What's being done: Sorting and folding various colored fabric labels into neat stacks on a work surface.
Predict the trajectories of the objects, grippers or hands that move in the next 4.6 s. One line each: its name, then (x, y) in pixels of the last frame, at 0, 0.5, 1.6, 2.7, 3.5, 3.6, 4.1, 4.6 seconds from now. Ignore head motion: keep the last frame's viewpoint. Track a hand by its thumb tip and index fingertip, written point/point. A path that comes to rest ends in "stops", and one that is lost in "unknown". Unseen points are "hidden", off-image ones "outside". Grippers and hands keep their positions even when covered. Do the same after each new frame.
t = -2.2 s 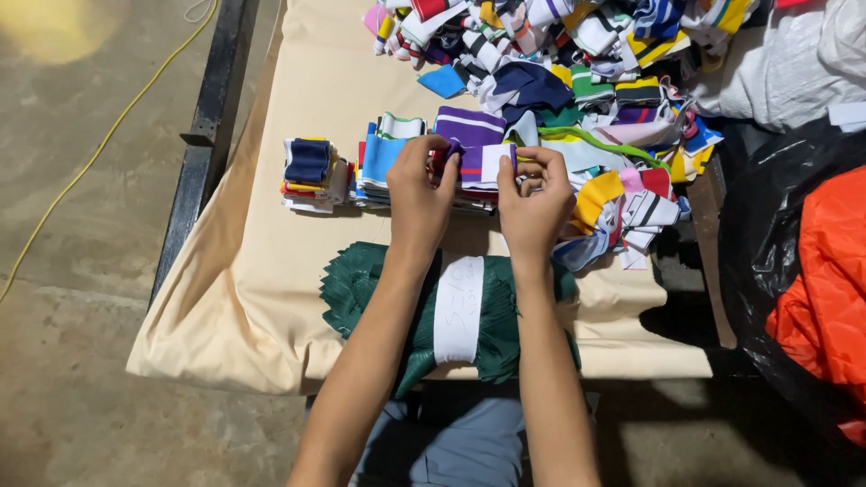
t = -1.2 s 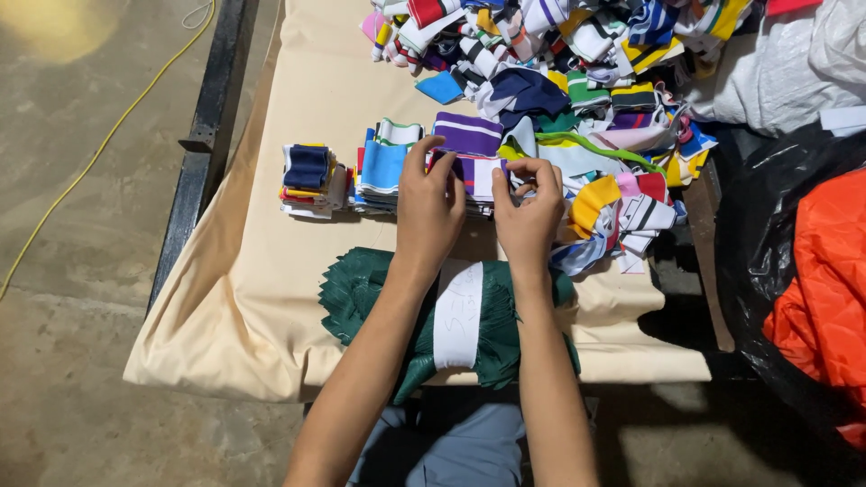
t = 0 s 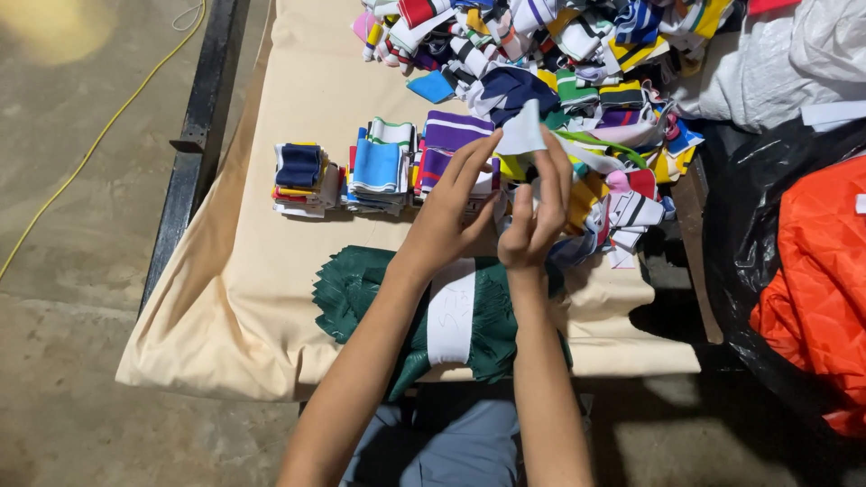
green and pale blue fabric strip: (524, 134) (491, 158) (517, 190) (505, 178) (508, 192) (505, 187) (504, 177) (511, 183)
left hand: (495, 193)/(503, 123) (464, 163)/(484, 150) (526, 230)/(527, 170) (518, 177)/(514, 157) (498, 186)/(524, 195) (492, 185)/(517, 197) (472, 192)/(490, 198) (477, 198)/(487, 201)
right hand: (529, 187)/(532, 140) (517, 175)/(507, 171) (540, 169)/(561, 160) (510, 175)/(529, 164) (541, 185)/(510, 184) (519, 185)/(510, 172) (524, 170)/(541, 152) (540, 147)/(569, 136)

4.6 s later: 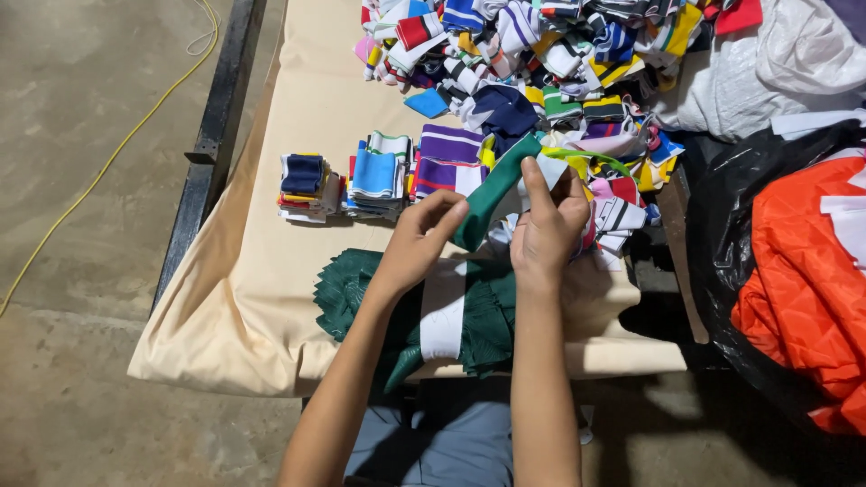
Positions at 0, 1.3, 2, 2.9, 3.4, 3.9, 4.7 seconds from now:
green and pale blue fabric strip: (495, 191) (489, 179) (476, 225) (456, 198) (491, 225) (489, 205) (490, 211)
left hand: (465, 205)/(475, 208) (492, 209)/(507, 211) (426, 203)/(450, 149) (388, 163)/(413, 142) (490, 244)/(502, 235) (427, 175)/(422, 169) (495, 223)/(488, 217)
right hand: (523, 159)/(549, 148) (509, 180)/(498, 175) (531, 205)/(529, 221) (518, 217)/(522, 198) (518, 205)/(520, 186) (583, 208)/(580, 195) (518, 221)/(515, 159)

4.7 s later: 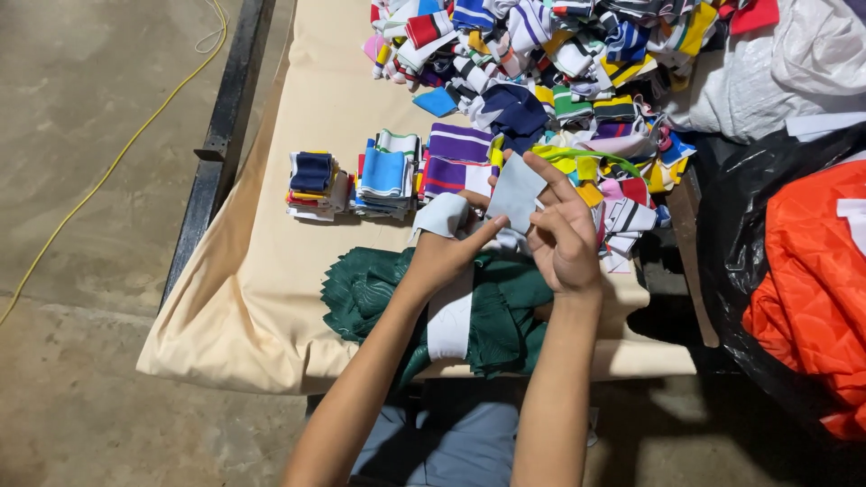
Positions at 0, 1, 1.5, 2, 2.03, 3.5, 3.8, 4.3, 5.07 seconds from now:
green and pale blue fabric strip: (503, 206) (477, 225) (502, 232) (473, 217) (474, 217) (483, 229) (485, 227) (463, 190) (425, 199)
left hand: (509, 218)/(502, 211) (504, 218)/(507, 220) (456, 185)/(502, 185) (467, 191)/(504, 176) (464, 189)/(498, 172) (474, 194)/(501, 214) (476, 191)/(507, 209) (423, 131)/(469, 134) (249, 145)/(283, 116)
right hand: (532, 215)/(530, 153) (500, 229)/(497, 197) (549, 214)/(545, 204) (478, 230)/(473, 223) (481, 227)/(478, 220) (482, 199)/(491, 186) (482, 202)/(497, 185) (483, 210)/(508, 168) (587, 205)/(590, 202)

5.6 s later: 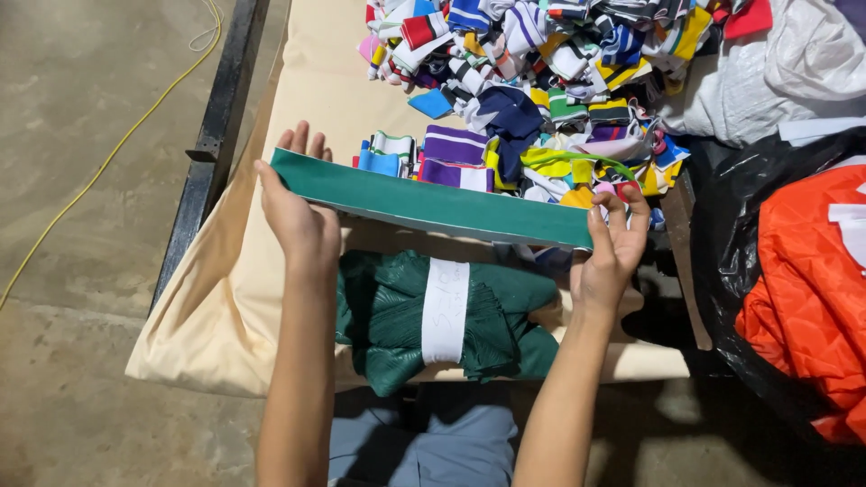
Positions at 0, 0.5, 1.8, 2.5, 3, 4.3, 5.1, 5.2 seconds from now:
green and pale blue fabric strip: (433, 204) (476, 230) (492, 232) (444, 198) (438, 197) (489, 219) (505, 231) (505, 221)
left hand: (255, 167)/(290, 132) (458, 203)/(485, 179) (491, 251)/(511, 192) (383, 148)/(410, 125) (370, 164)/(388, 134) (490, 227)/(499, 196) (490, 222)/(508, 196) (495, 220)/(504, 208)
right hand: (595, 209)/(629, 190) (489, 208)/(513, 180) (514, 216)/(548, 179) (473, 235)/(481, 251) (505, 218)/(501, 215) (500, 215)/(492, 232) (537, 217)/(527, 202) (537, 208)/(532, 204)

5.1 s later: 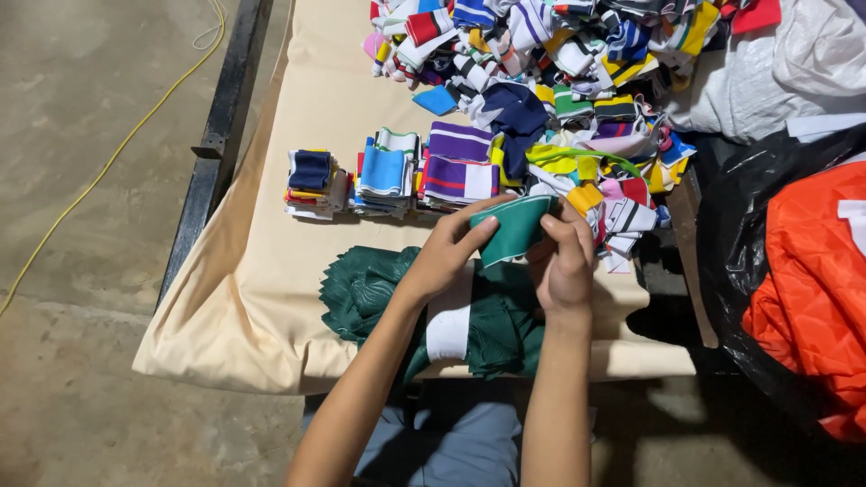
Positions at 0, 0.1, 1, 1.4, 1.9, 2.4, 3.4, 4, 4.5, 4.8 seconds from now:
green and pale blue fabric strip: (514, 227) (511, 218) (492, 219) (486, 190) (475, 159) (476, 154) (468, 148) stops
bright yellow fabric strip: (553, 158) (553, 158) (553, 158) (553, 158) (553, 158) (553, 158) (553, 158) (563, 154) (549, 162) (527, 183)
left hand: (499, 219)/(516, 193) (504, 217)/(512, 205) (490, 214)/(474, 189) (461, 175)/(450, 156) (453, 196)/(457, 177) (453, 203)/(459, 174) (486, 203)/(495, 191) (505, 209)/(521, 208) (502, 208)/(501, 150) (510, 205)/(517, 189)
right hand: (545, 214)/(535, 199) (545, 205)/(540, 201) (506, 214)/(512, 218) (503, 186)/(507, 189) (468, 208)/(466, 170) (473, 196)/(477, 172) (531, 177)/(532, 171) (528, 175)/(509, 181) (550, 183)/(557, 168) (525, 196)/(537, 172)

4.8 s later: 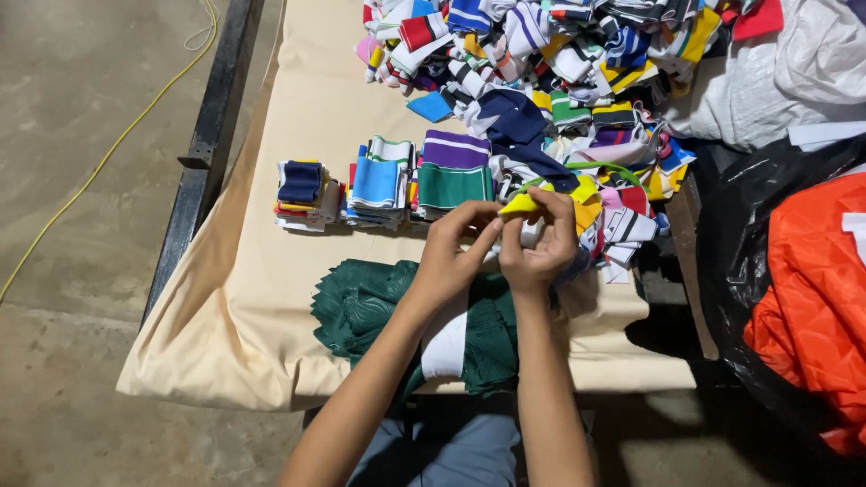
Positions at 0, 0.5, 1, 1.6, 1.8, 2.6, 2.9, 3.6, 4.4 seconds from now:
bright yellow fabric strip: (520, 204) (478, 196) (473, 210) (516, 201) (510, 204) (480, 255) (470, 255) (473, 221) (481, 269)
left hand: (502, 223)/(510, 205) (465, 207)/(484, 201) (433, 200)/(467, 207) (513, 233)/(495, 197) (511, 235)/(497, 189) (476, 193)/(503, 183) (465, 181)/(505, 172) (421, 179)/(444, 169) (421, 231)/(455, 201)
right hand: (518, 212)/(531, 188) (494, 219)/(503, 205) (522, 191)/(511, 185) (522, 201)/(526, 178) (518, 203)/(522, 178) (496, 257)/(486, 240) (487, 266)/(495, 247) (509, 242)/(512, 244) (515, 232)/(513, 218)

